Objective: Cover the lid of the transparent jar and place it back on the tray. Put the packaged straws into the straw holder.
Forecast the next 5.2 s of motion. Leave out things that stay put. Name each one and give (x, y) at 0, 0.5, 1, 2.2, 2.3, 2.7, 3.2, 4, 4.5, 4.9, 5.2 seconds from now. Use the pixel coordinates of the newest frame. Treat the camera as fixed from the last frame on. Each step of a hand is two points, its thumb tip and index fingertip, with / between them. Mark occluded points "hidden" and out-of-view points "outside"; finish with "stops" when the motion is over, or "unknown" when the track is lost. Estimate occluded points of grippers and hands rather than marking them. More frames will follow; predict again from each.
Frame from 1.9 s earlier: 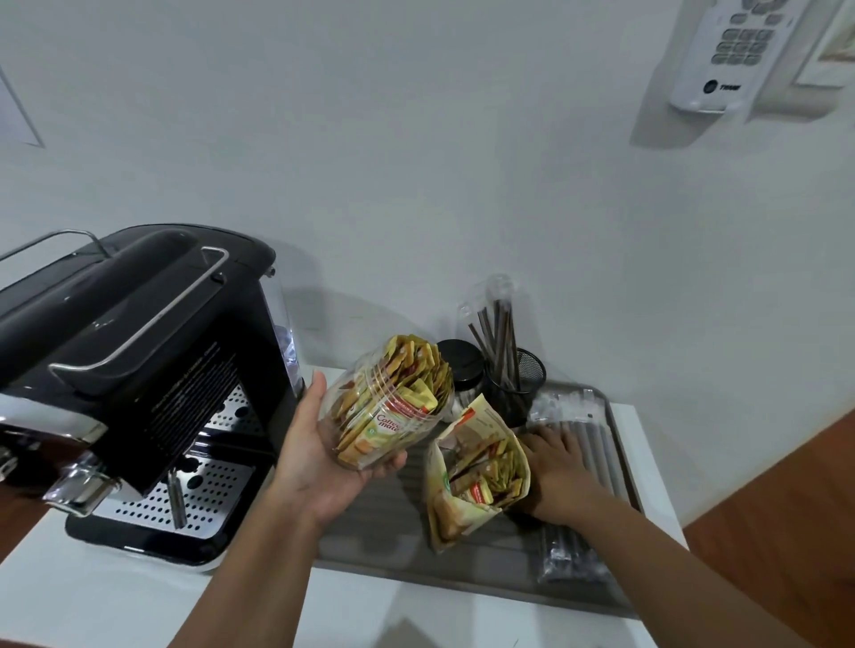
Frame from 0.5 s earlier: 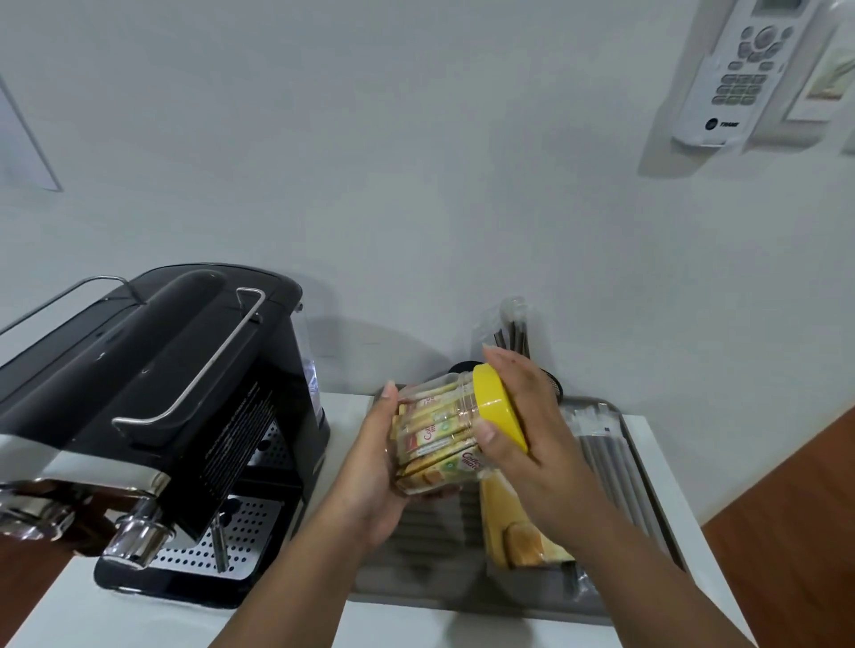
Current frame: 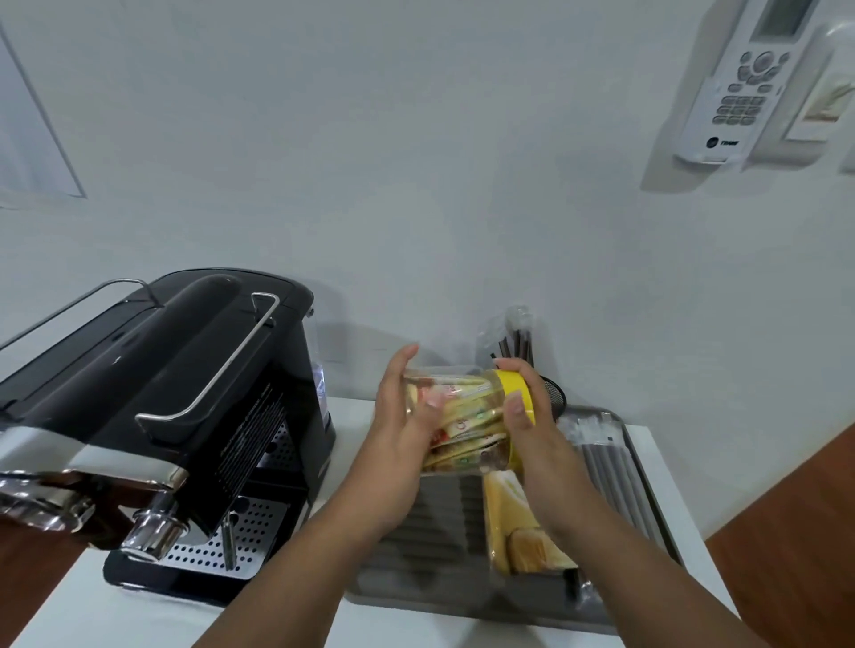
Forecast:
transparent jar of creamer sachets: (457, 422) (453, 420) (453, 418) (462, 471) (457, 464) (417, 417) stops
yellow jar lid: (517, 412) (518, 406) (517, 391) (469, 427) (463, 427) (417, 384) stops
yellow Coffee-mate bag: (518, 526) (518, 526) (518, 526) (518, 526) (518, 526) (518, 526) (539, 501) (470, 504) (410, 497) (400, 494) (400, 494)
clear plastic bag of straws: (612, 484) (612, 484) (612, 484) (612, 484) (612, 484) (612, 484) (612, 484) (612, 484) (612, 484) (612, 484) (647, 514)
left hand: (444, 382)/(428, 337) (394, 348)/(448, 329) (399, 348)/(462, 350) (486, 493)/(464, 423) (473, 488)/(449, 418) (435, 429)/(404, 389) (439, 434)/(398, 397) (438, 488)/(453, 491) (380, 475)/(397, 479) (478, 453)/(481, 424) (600, 481)/(576, 462)
right hand: (516, 384)/(485, 362) (500, 410)/(495, 368) (497, 388)/(491, 357) (447, 415)/(452, 376) (472, 410)/(476, 377) (544, 478)/(552, 463) (562, 485)/(555, 485) (480, 483)/(476, 465) (432, 485)/(424, 484) (578, 482)/(579, 462) (630, 502)/(643, 477)

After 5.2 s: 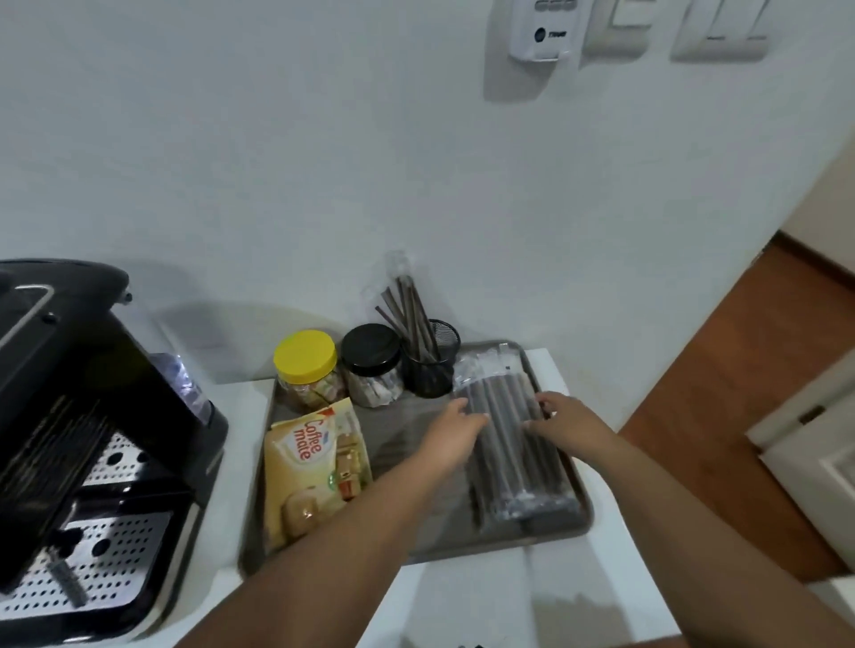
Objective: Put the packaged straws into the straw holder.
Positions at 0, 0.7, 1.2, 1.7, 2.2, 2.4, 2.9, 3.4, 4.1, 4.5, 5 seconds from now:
clear plastic bag of straws: (513, 438) (515, 432) (476, 427) (469, 427) (467, 435) (464, 433) (462, 439) (458, 439) (451, 444) (446, 450) (461, 451)
left hand: (488, 413)/(469, 399) (504, 408)/(479, 368) (475, 422)/(436, 359) (469, 427)/(442, 386) (465, 419)/(449, 396) (452, 412)/(444, 395) (460, 405)/(442, 389) (437, 407)/(429, 397) (442, 400)/(424, 381) (432, 399)/(429, 389) (445, 410)/(451, 392)
right hand: (520, 425)/(534, 398) (515, 415)/(517, 384) (476, 434)/(484, 369) (483, 451)/(469, 399) (463, 404)/(465, 333) (467, 395)/(467, 331) (460, 398)/(466, 340) (460, 379)/(467, 352) (449, 385)/(459, 357) (454, 384)/(462, 363) (454, 333)/(454, 315)

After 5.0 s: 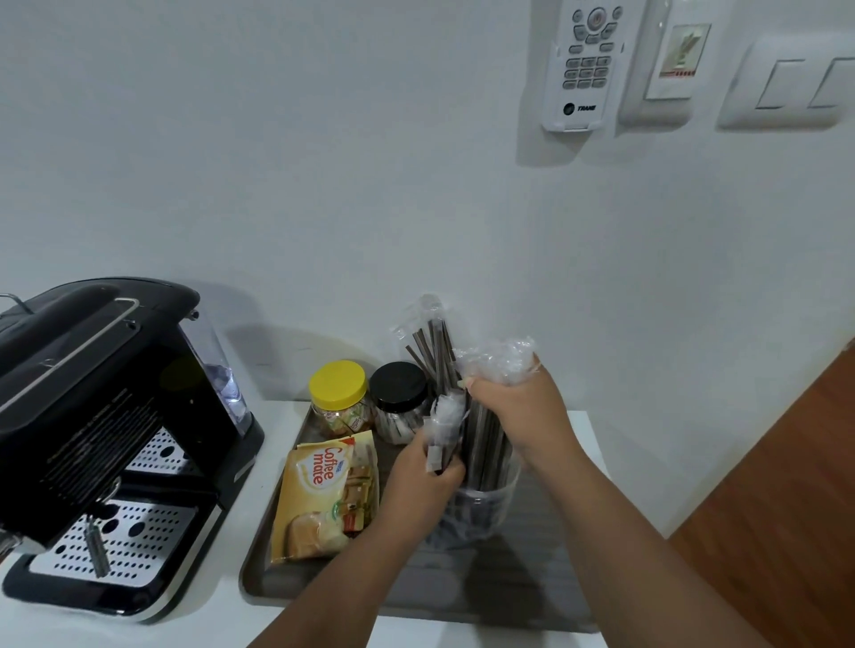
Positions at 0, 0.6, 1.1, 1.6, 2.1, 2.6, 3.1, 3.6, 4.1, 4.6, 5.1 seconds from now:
clear plastic bag of straws: (468, 504) (472, 498) (462, 496) (444, 486) (504, 509) (490, 502) stops
bundle of wrapped brown straws: (492, 425) (528, 384) (541, 368) (577, 349) (641, 330) (561, 316) (457, 324) (453, 328) (459, 330) (457, 333) (452, 343)
left hand: (455, 458)/(463, 439) (478, 510)/(464, 445) (473, 492)/(462, 435) (446, 464)/(442, 425) (551, 471)/(535, 440) (434, 402)/(450, 399) (434, 388)/(419, 359) (482, 387)/(437, 347) (477, 384)/(448, 354) (406, 371)/(390, 356) (431, 353)/(428, 351)
right hand: (463, 380)/(470, 363) (515, 315)/(521, 301) (518, 282)/(526, 260) (600, 253)/(603, 237) (693, 241)/(715, 229) (584, 235)/(593, 223) (442, 279)/(445, 256) (436, 278)/(442, 257) (447, 280)/(450, 259) (450, 290)/(452, 268) (436, 303)/(443, 288)

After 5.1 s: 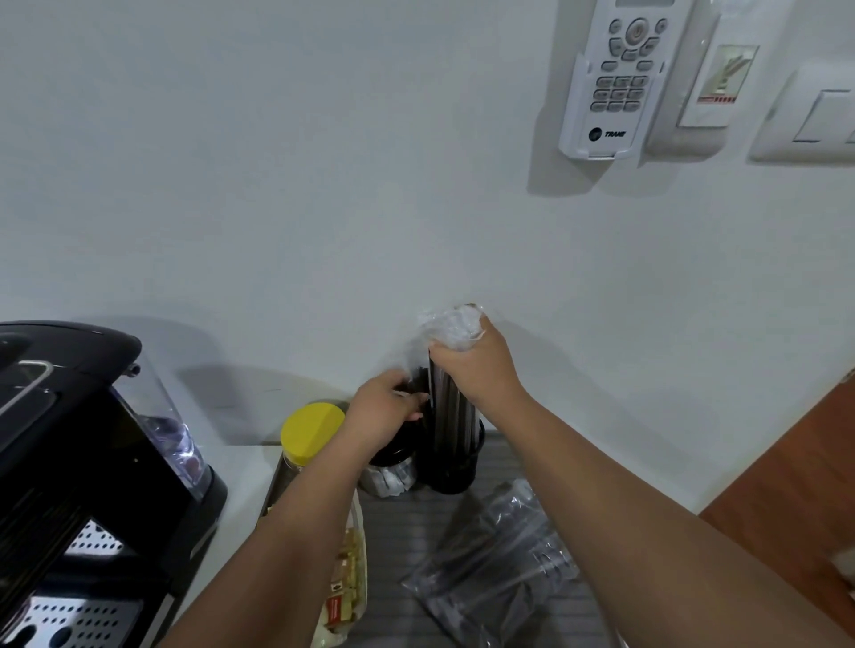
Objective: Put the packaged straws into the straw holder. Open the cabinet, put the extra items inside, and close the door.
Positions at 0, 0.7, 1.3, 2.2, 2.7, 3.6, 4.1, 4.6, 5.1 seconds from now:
bundle of wrapped brown straws: (453, 394) (454, 407) (452, 400) (452, 415) stops
left hand: (424, 395)/(420, 395) (444, 434)/(441, 398) (442, 426)/(440, 407) (432, 565)/(441, 537) outside outside outside outside outside
right hand: (432, 344)/(440, 328) (460, 430)/(474, 360) (465, 411)/(465, 380) (502, 487)/(494, 467) outside outside outside outside outside

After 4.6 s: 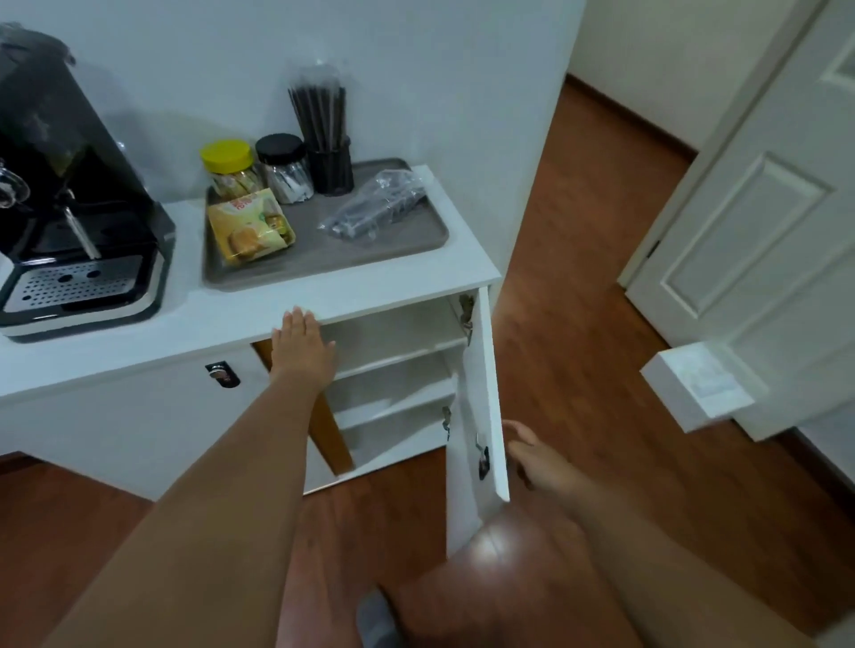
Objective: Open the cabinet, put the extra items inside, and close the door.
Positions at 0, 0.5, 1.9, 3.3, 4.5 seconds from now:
yellow Coffee-mate bag: (250, 226) (250, 226) (251, 220) (245, 209) (352, 363)
clear plastic bag of straws: (375, 204) (375, 204) (375, 204) (377, 207) (449, 361)
white cabinet door: (477, 421) (515, 417) (511, 368) stops
left hand: (327, 339)/(303, 307) (325, 339)/(301, 309) (272, 248)/(226, 200) (253, 206)/(243, 190) (340, 341)/(357, 330)
right hand: (510, 445)/(493, 425) (564, 395)/(561, 399) (378, 193)/(380, 202) (399, 207)/(398, 195) (457, 366)/(454, 352)

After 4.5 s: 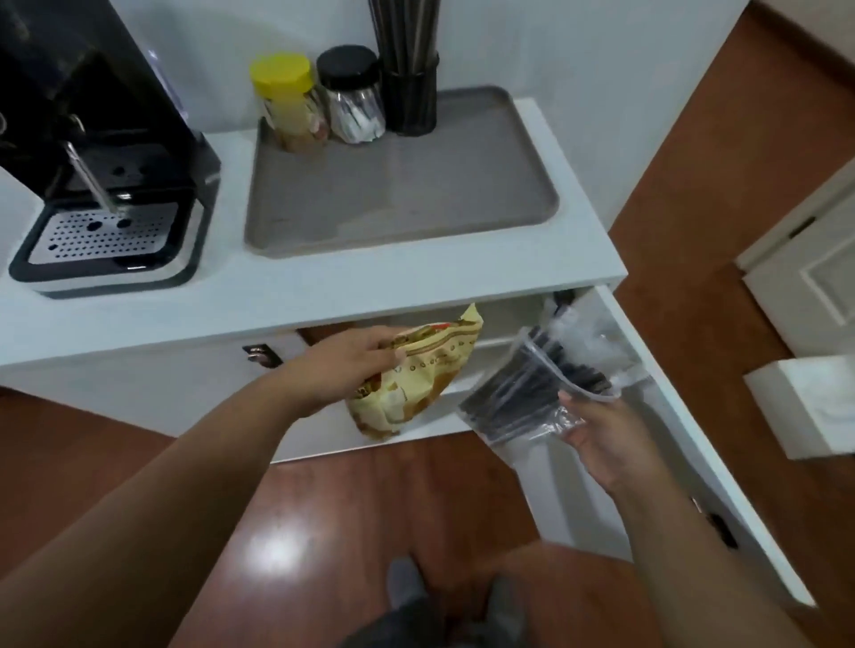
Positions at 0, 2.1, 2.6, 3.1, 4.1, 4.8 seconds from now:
yellow Coffee-mate bag: (414, 371) hidden hidden (403, 320) (394, 324) (394, 324)
clear plastic bag of straws: (541, 385) hidden hidden (507, 309) stops
white cabinet door: (655, 461) (655, 461) (655, 461) (655, 461) (643, 470) (526, 437)

